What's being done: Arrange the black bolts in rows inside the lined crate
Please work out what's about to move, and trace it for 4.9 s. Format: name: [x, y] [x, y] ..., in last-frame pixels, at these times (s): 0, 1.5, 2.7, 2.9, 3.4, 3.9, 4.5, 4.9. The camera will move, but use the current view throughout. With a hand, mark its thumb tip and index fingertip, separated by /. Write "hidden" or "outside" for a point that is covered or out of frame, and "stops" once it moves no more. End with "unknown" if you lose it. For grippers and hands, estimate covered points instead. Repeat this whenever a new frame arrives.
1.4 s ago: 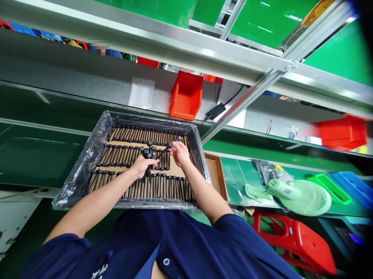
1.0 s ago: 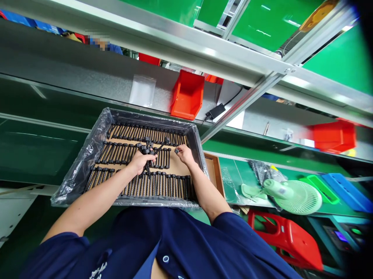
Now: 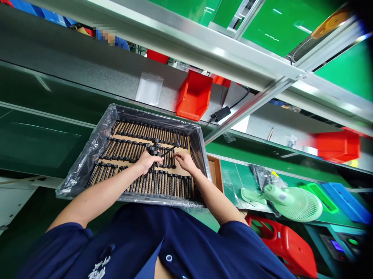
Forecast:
black bolt: hidden [164, 150] [184, 155] [181, 157] stops
black bolt: hidden hidden hidden hidden hidden [163, 154] [186, 158] [181, 158]
left hand: [164, 160]/[162, 156] [167, 166]/[167, 159] [163, 161]/[159, 161] [163, 162]/[159, 162] [163, 160]/[160, 159] [169, 164]/[165, 161] [159, 163]/[158, 163] [161, 160]/[159, 161]
right hand: [175, 157]/[172, 156] [168, 148]/[165, 151] [186, 161]/[185, 159] [183, 166]/[182, 163] [181, 163]/[179, 164] [162, 158]/[163, 159] [184, 154]/[185, 152] [180, 154]/[181, 153]

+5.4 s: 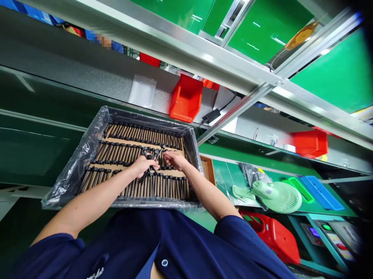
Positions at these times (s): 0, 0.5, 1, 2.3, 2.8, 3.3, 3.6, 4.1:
black bolt: [160, 152] [167, 156] [170, 169] hidden hidden hidden hidden hidden
black bolt: hidden hidden hidden [159, 163] [180, 156] [180, 160] [180, 160] hidden
black bolt: hidden hidden hidden hidden hidden hidden [155, 168] [173, 164]
left hand: [159, 164]/[156, 161] [158, 169]/[159, 164] [157, 164]/[157, 162] [160, 161]/[156, 159] [155, 163]/[155, 159] [157, 162]/[155, 159] [158, 159]/[154, 157] [156, 156]/[154, 155]
right hand: [165, 152]/[166, 155] [168, 154]/[166, 157] [175, 164]/[176, 161] [160, 158]/[160, 162] [180, 155]/[181, 155] [179, 157]/[182, 156] [156, 166]/[155, 166] [173, 160]/[170, 159]

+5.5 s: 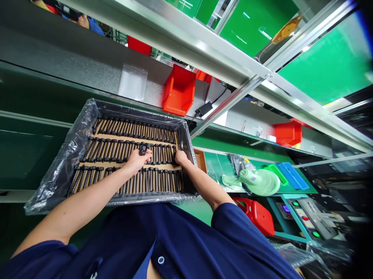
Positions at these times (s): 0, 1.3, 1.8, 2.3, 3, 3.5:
bunch of black bolts: [143, 150] [143, 150] [142, 150] [143, 150] [143, 153] [180, 174]
left hand: [153, 155]/[152, 153] [150, 149]/[152, 151] [150, 148]/[153, 153] [153, 150]/[154, 156] [153, 150]/[155, 155] [187, 181]/[187, 175]

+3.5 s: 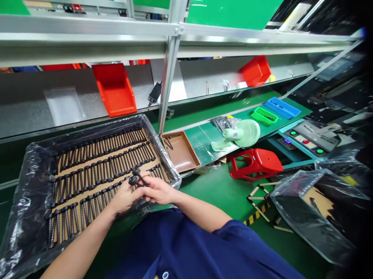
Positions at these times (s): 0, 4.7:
left hand: [144, 185]/[148, 175] [97, 274]/[94, 252]
right hand: [141, 187]/[140, 187] [211, 187]/[207, 184]

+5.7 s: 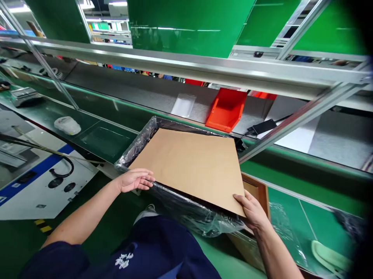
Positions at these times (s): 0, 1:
brown cardboard sheet: [189, 165] [175, 159]
left hand: [149, 174]/[152, 174] [164, 161]/[168, 146]
right hand: [233, 195]/[232, 189] [202, 191]/[205, 181]

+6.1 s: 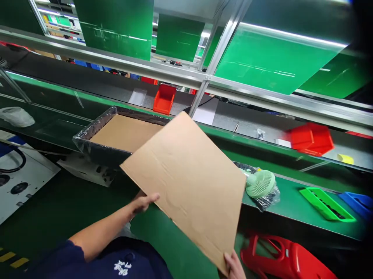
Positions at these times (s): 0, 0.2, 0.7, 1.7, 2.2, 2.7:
brown cardboard sheet: [188, 184] [163, 154] [131, 131] [136, 140] stops
left hand: [158, 194]/[159, 184] [130, 160]/[133, 161] [109, 135]/[110, 130] [116, 135]/[112, 130] [114, 131]/[110, 129] [108, 131]/[108, 131]
right hand: [221, 235]/[217, 230] [195, 191]/[196, 188] [158, 151]/[159, 149] [151, 144]/[156, 141] [154, 142]/[160, 141] [154, 142]/[160, 141]

